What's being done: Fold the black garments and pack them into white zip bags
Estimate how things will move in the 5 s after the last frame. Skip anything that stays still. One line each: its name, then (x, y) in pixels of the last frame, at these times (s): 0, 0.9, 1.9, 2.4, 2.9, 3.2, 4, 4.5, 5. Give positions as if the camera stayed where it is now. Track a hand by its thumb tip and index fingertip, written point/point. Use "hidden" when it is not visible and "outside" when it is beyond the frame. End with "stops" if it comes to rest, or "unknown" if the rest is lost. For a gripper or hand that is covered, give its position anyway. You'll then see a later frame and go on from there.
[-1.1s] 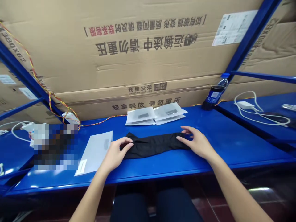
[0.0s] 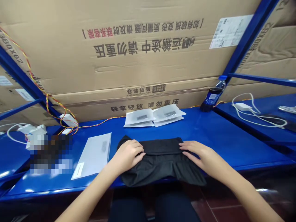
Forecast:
black garment: (160, 162) (156, 159) (156, 150) (155, 150) (151, 153) (153, 153) (147, 155) (188, 159) (140, 167)
white zip bag: (93, 155) (93, 155) (93, 155) (93, 155) (93, 155) (93, 155) (92, 155) (119, 151) (141, 149)
left hand: (145, 155)/(145, 157) (143, 130)/(140, 132) (128, 144)/(128, 147) (143, 158)/(148, 153) (139, 169)/(145, 164) (134, 174)/(140, 169) (107, 154)/(104, 153) (111, 167)/(125, 157) (129, 166)/(143, 147)
right hand: (183, 154)/(178, 151) (171, 126)/(172, 127) (187, 144)/(184, 142) (179, 137)/(181, 135) (161, 148)/(161, 145) (171, 145)/(179, 148) (140, 173)/(140, 148) (187, 162)/(187, 146) (143, 166)/(133, 159)

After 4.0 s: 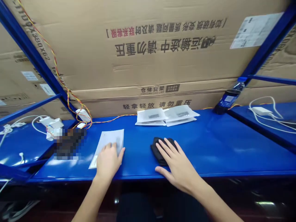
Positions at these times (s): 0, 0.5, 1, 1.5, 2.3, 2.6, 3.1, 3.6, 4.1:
black garment: (163, 150) (206, 158) (159, 161) (154, 155) (160, 154) (151, 152) hidden hidden hidden
white zip bag: (108, 147) (135, 145) (159, 144) (153, 149) (158, 153) (149, 151) (134, 145) (122, 121) (120, 119)
left hand: (121, 147)/(118, 146) (128, 159)/(140, 151) (147, 159)/(160, 142) (146, 163)/(155, 147) unknown
right hand: (156, 167)/(156, 143) (206, 160)/(205, 145) (162, 160)/(152, 153) (157, 153)/(146, 147) (151, 177)/(144, 174) (169, 163)/(163, 163) (157, 151)/(154, 152) (159, 143)/(158, 146) (158, 144)/(157, 147)

